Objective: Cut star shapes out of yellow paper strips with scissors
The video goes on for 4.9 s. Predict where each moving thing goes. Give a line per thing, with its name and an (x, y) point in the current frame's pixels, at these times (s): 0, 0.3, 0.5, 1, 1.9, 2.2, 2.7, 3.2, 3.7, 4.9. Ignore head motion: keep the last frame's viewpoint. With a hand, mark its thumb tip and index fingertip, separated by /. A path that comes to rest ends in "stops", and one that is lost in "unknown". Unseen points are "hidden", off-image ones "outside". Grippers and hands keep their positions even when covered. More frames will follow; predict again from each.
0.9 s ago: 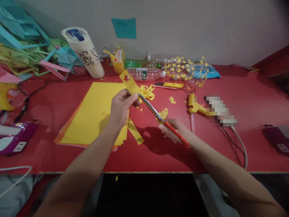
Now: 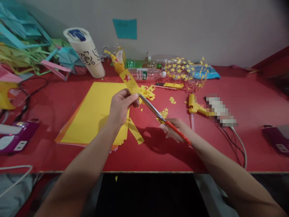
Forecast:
yellow paper strip with star cutout: (130, 83) (130, 84) (128, 88) (132, 96) (131, 96) (132, 91) (135, 83) (138, 85) (139, 85) (141, 86)
left hand: (138, 95)/(137, 96) (136, 94)/(136, 97) (136, 95)/(136, 100) (141, 98)/(142, 104) (141, 98)/(142, 104) (140, 97)/(140, 103) (135, 94)/(135, 97) stops

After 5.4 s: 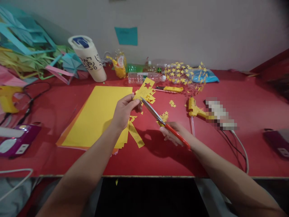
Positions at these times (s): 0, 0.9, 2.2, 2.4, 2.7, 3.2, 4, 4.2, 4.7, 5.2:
left hand: (139, 100)/(139, 105) (138, 102)/(139, 105) (132, 101)/(140, 103) (131, 99)/(136, 103) (140, 100)/(141, 105) (139, 101)/(140, 107) (138, 100)/(138, 106) (139, 101)/(138, 106) (142, 103)/(141, 109) (142, 103)/(141, 109)

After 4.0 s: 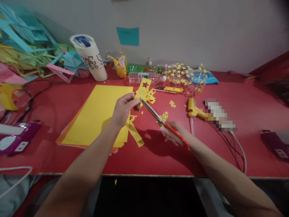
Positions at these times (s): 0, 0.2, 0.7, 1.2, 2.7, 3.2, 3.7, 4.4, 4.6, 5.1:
yellow paper strip with star cutout: (143, 90) (143, 89) (140, 90) (140, 90) (150, 102) (150, 103) (149, 102) (151, 96) stops

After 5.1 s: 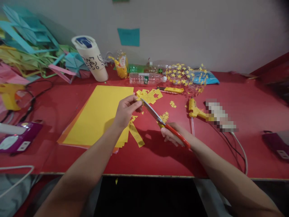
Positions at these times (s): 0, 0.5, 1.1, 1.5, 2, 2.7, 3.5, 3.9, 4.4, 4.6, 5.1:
yellow paper strip with star cutout: (153, 96) (151, 96) (153, 97) (153, 101) (146, 99) (142, 105) (141, 104) (141, 105) (146, 104) (147, 104) (147, 109)

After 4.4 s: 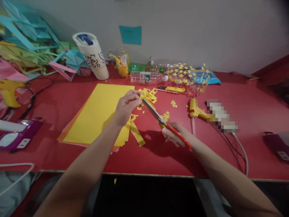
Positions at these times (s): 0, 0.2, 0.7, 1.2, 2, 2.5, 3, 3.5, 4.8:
red-handled scissors: (165, 124) (165, 124) (166, 124) (166, 124) (172, 117) (184, 108) (183, 107) (172, 115) (166, 122)
yellow paper strip with star cutout: (147, 103) (148, 103) (149, 108) (150, 108) (152, 108) (169, 114) (171, 114) (163, 122) (142, 94)
left hand: (140, 101)/(140, 108) (142, 101)/(141, 108) (143, 102)/(142, 109) (144, 102)/(143, 108) (146, 103)/(146, 110) (158, 115)/(154, 122) (158, 123)/(157, 122) (160, 122)/(154, 126) (142, 100)/(144, 102)
right hand: (157, 131)/(167, 136) (158, 131)/(167, 137) (158, 132)/(168, 137) (157, 130)/(167, 137) (162, 121)/(169, 129) (169, 115)/(175, 118) (170, 114)/(176, 119) (162, 123)/(169, 126) (158, 129)/(167, 133)

